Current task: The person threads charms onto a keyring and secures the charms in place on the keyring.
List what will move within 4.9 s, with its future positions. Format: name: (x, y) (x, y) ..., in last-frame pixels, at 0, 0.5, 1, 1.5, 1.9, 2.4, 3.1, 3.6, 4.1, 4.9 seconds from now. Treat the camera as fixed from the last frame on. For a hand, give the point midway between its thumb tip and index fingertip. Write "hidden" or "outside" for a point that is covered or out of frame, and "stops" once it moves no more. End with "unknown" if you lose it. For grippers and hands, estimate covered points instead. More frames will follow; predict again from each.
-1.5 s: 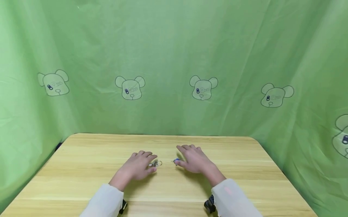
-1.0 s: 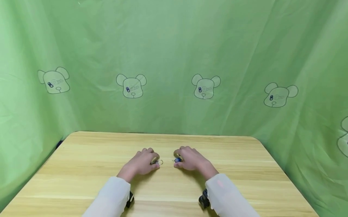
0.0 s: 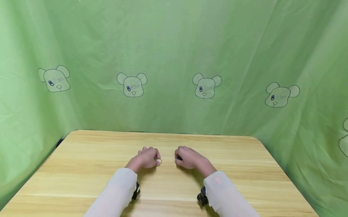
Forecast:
silver key on keyring: (159, 161) (159, 162) (159, 162) (159, 157) (160, 150) (163, 154) (164, 153) (164, 154) (162, 158) (169, 146)
small blue charm: (179, 157) (180, 157) (178, 154) (178, 153) (178, 147) (178, 147) hidden hidden hidden hidden
left hand: (169, 161) (168, 161) (168, 162) (170, 156) (172, 145) (174, 149) (175, 147) (175, 149) (173, 153) (180, 146)
right hand: (185, 160) (186, 158) (183, 155) (182, 153) (181, 147) (179, 147) (179, 145) (179, 145) (176, 147) (179, 141)

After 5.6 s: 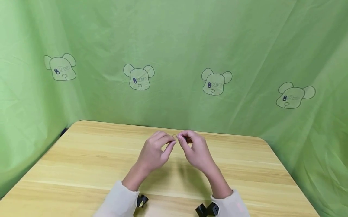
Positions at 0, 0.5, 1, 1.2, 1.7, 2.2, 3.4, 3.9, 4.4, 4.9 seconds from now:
silver key on keyring: (174, 138) (171, 143) (173, 140) (171, 142) (168, 141) (169, 143) (169, 144) (168, 143) (166, 144) (164, 153)
small blue charm: hidden (186, 142) (186, 143) (185, 144) (182, 146) (183, 146) (183, 146) (182, 145) (179, 145) (177, 153)
left hand: (183, 142) (182, 141) (180, 137) (180, 137) (177, 135) (179, 137) (178, 138) (176, 136) (173, 139) (170, 148)
right hand: (186, 137) (186, 138) (186, 139) (185, 140) (182, 141) (182, 141) (184, 141) (183, 141) (182, 145) (179, 154)

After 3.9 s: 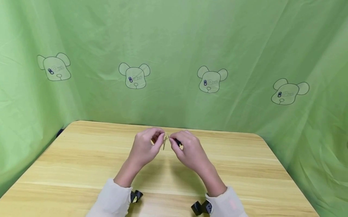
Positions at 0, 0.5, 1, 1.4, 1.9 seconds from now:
silver key on keyring: (165, 141) (163, 142) (161, 152) (162, 159) (163, 168)
small blue charm: (178, 143) (176, 143) (174, 151) (173, 160) (178, 164)
left hand: (172, 134) (170, 137) (167, 146) (168, 156) (173, 162)
right hand: (179, 139) (178, 143) (176, 152) (178, 162) (183, 167)

